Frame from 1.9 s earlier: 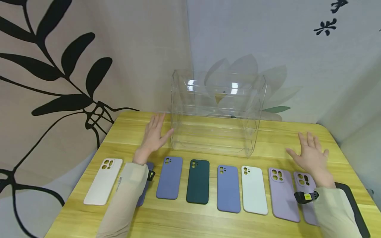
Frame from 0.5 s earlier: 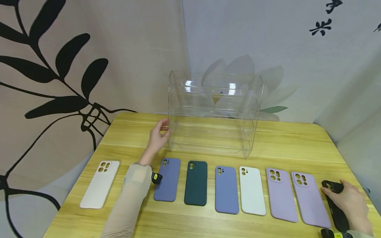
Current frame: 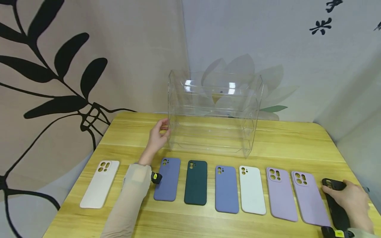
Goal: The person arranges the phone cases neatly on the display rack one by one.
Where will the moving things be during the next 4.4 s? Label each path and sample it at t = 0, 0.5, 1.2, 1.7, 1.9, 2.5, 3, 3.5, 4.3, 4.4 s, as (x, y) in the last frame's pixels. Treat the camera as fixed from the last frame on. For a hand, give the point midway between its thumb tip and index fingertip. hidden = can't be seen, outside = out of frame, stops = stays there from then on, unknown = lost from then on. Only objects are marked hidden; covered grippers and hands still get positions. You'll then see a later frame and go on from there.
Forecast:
black phone case: (339, 205) (339, 195) (319, 170) (299, 153) (292, 147) (267, 130) (236, 119) (206, 103) (188, 83) (188, 84)
right hand: (332, 185) (332, 173) (312, 149) (291, 134) (282, 129) (257, 113) (226, 101) (198, 84) (184, 64) (185, 65)

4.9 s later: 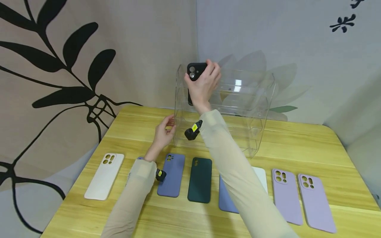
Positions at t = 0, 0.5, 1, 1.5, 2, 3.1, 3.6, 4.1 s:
right hand: (193, 67) (192, 69) (195, 69) (203, 74) (216, 88) (242, 122) (255, 136) (276, 154)

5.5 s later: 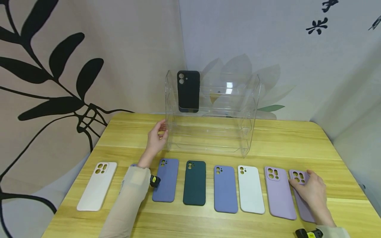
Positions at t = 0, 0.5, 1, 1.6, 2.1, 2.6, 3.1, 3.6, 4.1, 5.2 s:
lilac phone case: (307, 196) (307, 196) (307, 189) (296, 177) (285, 165) (271, 157) (255, 145) (239, 131) (228, 108) (217, 85)
right hand: (298, 176) (297, 176) (299, 169) (288, 157) (277, 146) (264, 138) (247, 128) (231, 115) (220, 92) (215, 67)

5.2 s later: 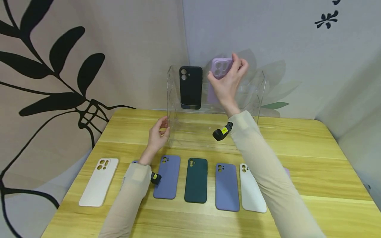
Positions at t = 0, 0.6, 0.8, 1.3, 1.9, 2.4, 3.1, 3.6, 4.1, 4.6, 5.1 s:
right hand: (218, 63) (217, 68) (215, 69) (214, 70) (218, 71) (228, 76) (241, 94) (249, 105) (257, 122) (265, 141) (271, 158)

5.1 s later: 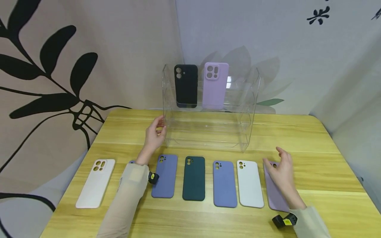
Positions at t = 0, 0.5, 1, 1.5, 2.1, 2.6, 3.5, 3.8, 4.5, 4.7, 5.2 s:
lilac phone case: (277, 186) (277, 186) (278, 186) (279, 187) (280, 183) (280, 168) (274, 139) (269, 130) (256, 106) (251, 97) (244, 77)
right hand: (267, 154) (271, 164) (270, 167) (270, 166) (272, 161) (274, 147) (269, 120) (265, 111) (253, 86) (248, 77) (245, 54)

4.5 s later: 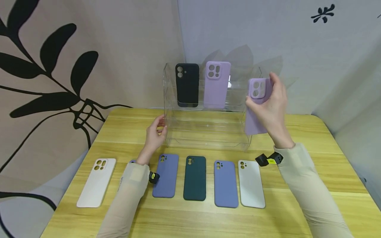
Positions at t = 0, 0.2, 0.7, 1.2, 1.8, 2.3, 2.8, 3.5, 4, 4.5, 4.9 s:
lilac phone case: (259, 106) (254, 97) (247, 76) (248, 72) (246, 81) (245, 82) (244, 86) stops
right hand: (255, 86) (251, 76) (248, 53) (251, 50) (245, 62) (243, 64) (240, 69) (239, 71) (242, 73) (248, 81) (252, 91)

